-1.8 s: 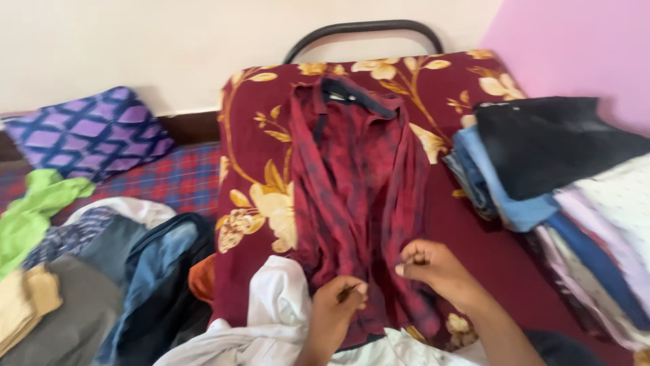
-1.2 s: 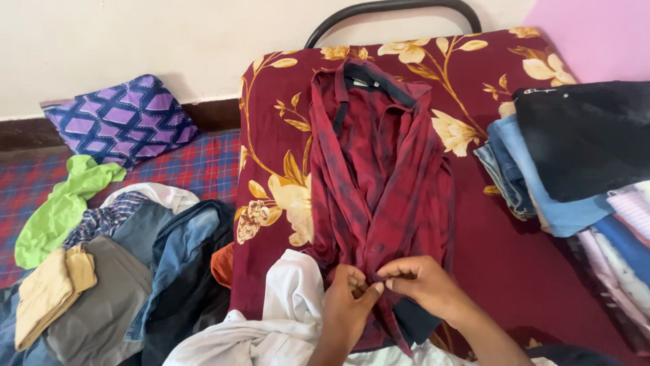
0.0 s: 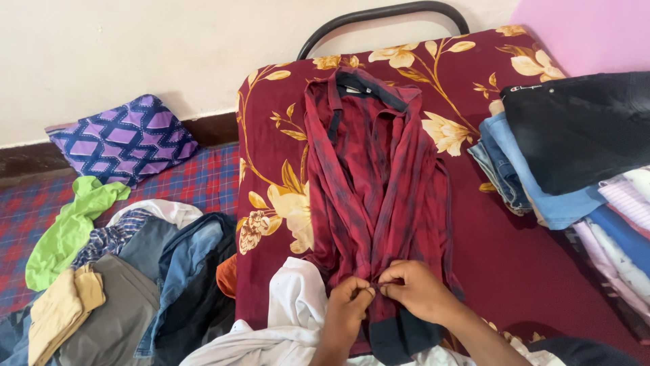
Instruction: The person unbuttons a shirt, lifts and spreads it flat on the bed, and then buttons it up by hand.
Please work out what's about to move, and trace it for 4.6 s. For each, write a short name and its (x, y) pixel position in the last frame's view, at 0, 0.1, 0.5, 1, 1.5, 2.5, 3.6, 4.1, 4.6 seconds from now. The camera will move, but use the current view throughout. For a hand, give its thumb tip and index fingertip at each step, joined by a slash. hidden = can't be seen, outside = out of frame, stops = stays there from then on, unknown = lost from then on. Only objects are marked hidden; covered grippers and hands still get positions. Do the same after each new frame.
right hand: (382, 291)/(381, 288) (384, 291)/(383, 289) (380, 294)/(381, 279) (379, 293)/(382, 286) (376, 293)/(381, 292) (374, 290)/(378, 289) (380, 289)/(382, 288) (381, 291)/(385, 290) (386, 276)/(388, 281)

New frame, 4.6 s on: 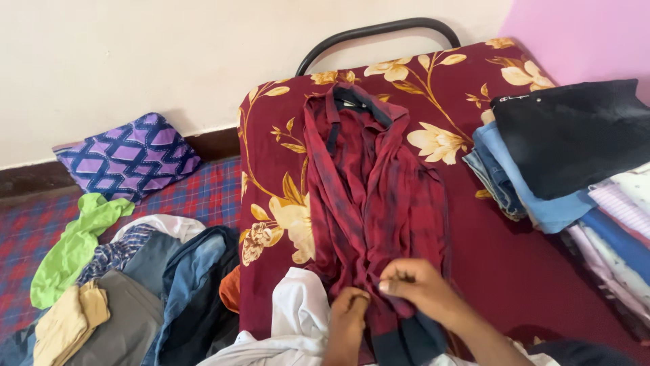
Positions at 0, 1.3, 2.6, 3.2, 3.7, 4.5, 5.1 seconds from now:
red plaid shirt: (378, 210) (377, 218) (374, 221) (380, 227) (372, 256) (340, 282) (347, 303)
left hand: (364, 299)/(368, 300) (367, 305)/(362, 285) (368, 295)/(354, 276) (197, 298)/(200, 294) (350, 276)/(330, 256) (439, 343)/(421, 349) (339, 290)/(301, 255)
right hand: (384, 286)/(386, 291) (514, 235)/(509, 215) (424, 308)/(402, 301) (465, 275)/(454, 265) (530, 281)/(524, 272) (439, 265)/(440, 267) (414, 348)/(397, 332)

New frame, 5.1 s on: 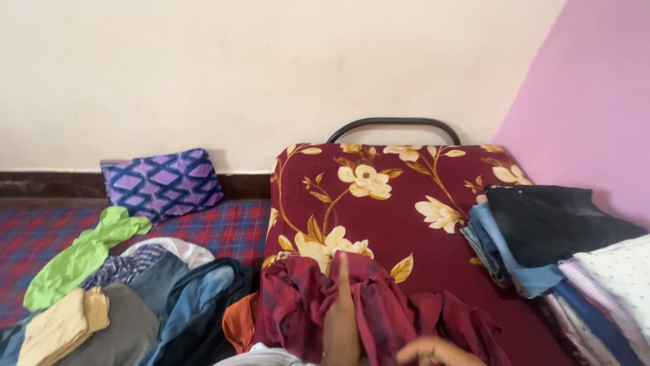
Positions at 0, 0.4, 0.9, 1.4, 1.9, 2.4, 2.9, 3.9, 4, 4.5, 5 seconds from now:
red plaid shirt: (366, 310) (410, 282) (489, 208) (523, 129) (539, 113) (507, 157) (637, 143) (398, 258) (402, 257) (412, 268) (411, 263)
left hand: (359, 299)/(332, 264) (355, 225)/(356, 203) (422, 71)/(396, 45) outside outside outside unknown
right hand: (419, 355)/(405, 343) (492, 247)/(480, 243) (646, 40)/(626, 52) outside outside outside outside (445, 333)/(449, 312) (462, 325)/(458, 316) (496, 323)/(494, 322) (461, 281)/(469, 291)

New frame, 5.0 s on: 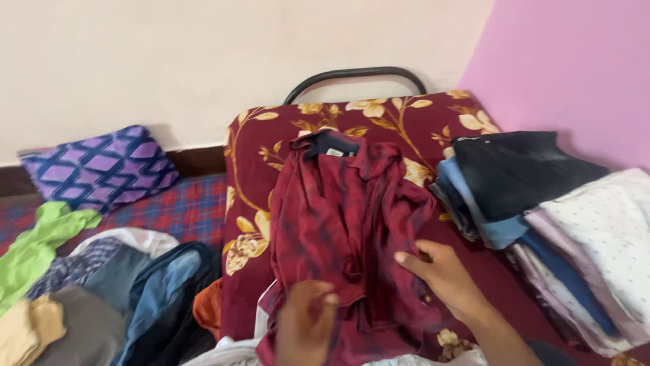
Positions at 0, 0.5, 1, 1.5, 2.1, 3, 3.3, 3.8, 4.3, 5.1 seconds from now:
red plaid shirt: (350, 246) (344, 231) (344, 226) stops
left hand: (331, 296)/(326, 288) (337, 300)/(341, 299) (341, 288)/(341, 284) (335, 288)/(330, 282) (336, 283)/(333, 281) (345, 286)/(343, 289) (339, 288)/(343, 293) (339, 285)/(338, 293) (341, 286)/(341, 292) (345, 288)/(342, 293)
right hand: (403, 258)/(412, 267) (366, 267)/(360, 255) (357, 278)/(348, 260) (357, 286)/(350, 265) (358, 285)/(354, 266) (354, 286)/(353, 272) (353, 286)/(354, 272) (353, 286)/(354, 274) stops

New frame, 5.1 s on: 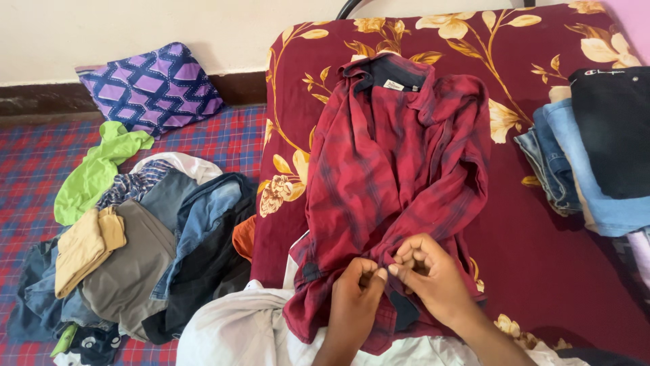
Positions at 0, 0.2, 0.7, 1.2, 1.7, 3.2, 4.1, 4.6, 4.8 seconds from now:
right hand: (393, 269)/(399, 258) (393, 270)/(398, 260) (395, 274)/(384, 239) (388, 281)/(386, 271) (390, 276)/(391, 266) (390, 276)/(389, 269) (391, 276)/(392, 269) (389, 283)/(383, 263) (389, 281)/(389, 278)

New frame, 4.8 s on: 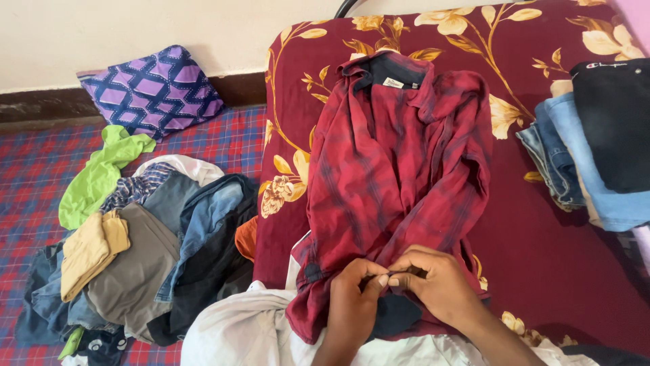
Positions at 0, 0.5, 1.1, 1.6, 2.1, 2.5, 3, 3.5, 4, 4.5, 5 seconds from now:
red plaid shirt: (393, 190) (393, 190) (393, 189) (394, 191) (390, 190) (393, 190) (394, 192) (398, 194) (403, 196) (422, 196) (419, 198)
left hand: (384, 277)/(384, 277) (383, 273)/(383, 273) (376, 265)/(383, 274) (376, 264)/(382, 271) (377, 265)/(380, 267) (378, 265)/(380, 262) (340, 257)/(334, 245) (324, 251)/(316, 242) (407, 294)/(407, 269) (357, 272)/(354, 239) (371, 277)/(361, 233)
right hand: (391, 278)/(391, 276) (394, 274)/(388, 270) (391, 277)/(393, 274) (390, 276)/(389, 268) (391, 272)/(387, 269) (393, 273)/(385, 262) (416, 265)/(410, 260) (481, 241)/(486, 246) (446, 241)/(450, 218) (424, 252)/(411, 241) (395, 271)/(392, 269)

